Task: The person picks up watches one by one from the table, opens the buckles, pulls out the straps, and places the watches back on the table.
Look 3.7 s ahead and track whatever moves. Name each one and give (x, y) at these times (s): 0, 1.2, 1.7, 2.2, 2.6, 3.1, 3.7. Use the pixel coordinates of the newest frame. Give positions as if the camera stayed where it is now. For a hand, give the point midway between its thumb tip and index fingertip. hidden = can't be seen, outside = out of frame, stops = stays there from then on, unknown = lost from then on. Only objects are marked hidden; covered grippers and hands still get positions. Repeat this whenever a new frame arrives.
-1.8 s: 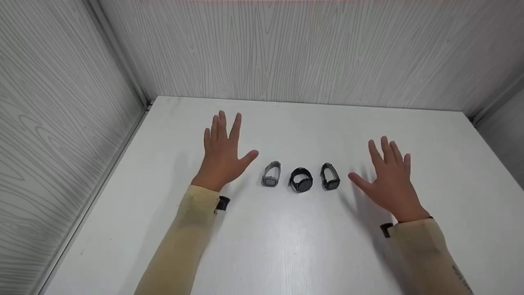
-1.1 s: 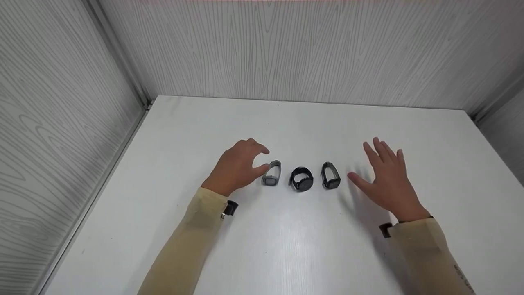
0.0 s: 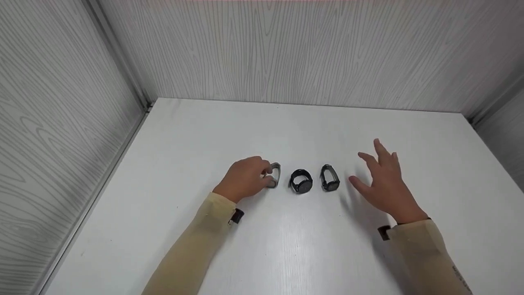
gray wristwatch: (273, 175) (275, 175) (280, 154) (292, 154) (308, 163) (316, 171) (316, 167)
left hand: (267, 173) (266, 174) (272, 159) (283, 159) (294, 168) (302, 181) (290, 164)
right hand: (352, 163) (349, 165) (345, 168) (322, 165) (311, 161) (318, 170) (320, 165)

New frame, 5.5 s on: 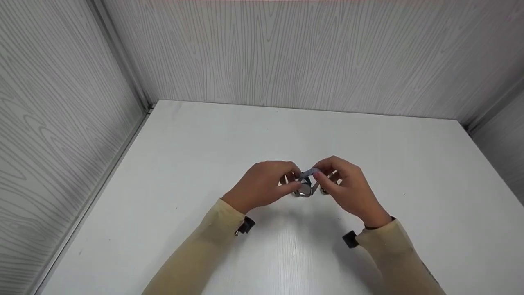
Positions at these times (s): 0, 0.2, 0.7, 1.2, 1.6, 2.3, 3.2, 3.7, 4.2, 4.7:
gray wristwatch: (307, 184) (309, 181) (312, 178) (315, 185) (314, 188) (312, 188) (314, 183) (314, 183) (310, 187) (307, 194)
left hand: (298, 178) (300, 174) (312, 167) (310, 175) (316, 175) (314, 176) (317, 171) (316, 169) (315, 172) (312, 177)
right hand: (310, 169) (312, 167) (318, 162) (320, 167) (316, 170) (314, 171) (317, 167) (316, 163) (315, 167) (317, 177)

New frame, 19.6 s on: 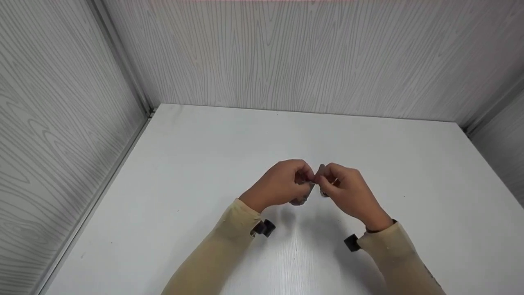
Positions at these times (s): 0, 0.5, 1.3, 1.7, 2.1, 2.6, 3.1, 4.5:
left hand: (306, 181) (303, 183) (305, 182) (309, 179) (306, 177) (312, 165) (312, 175) (309, 173)

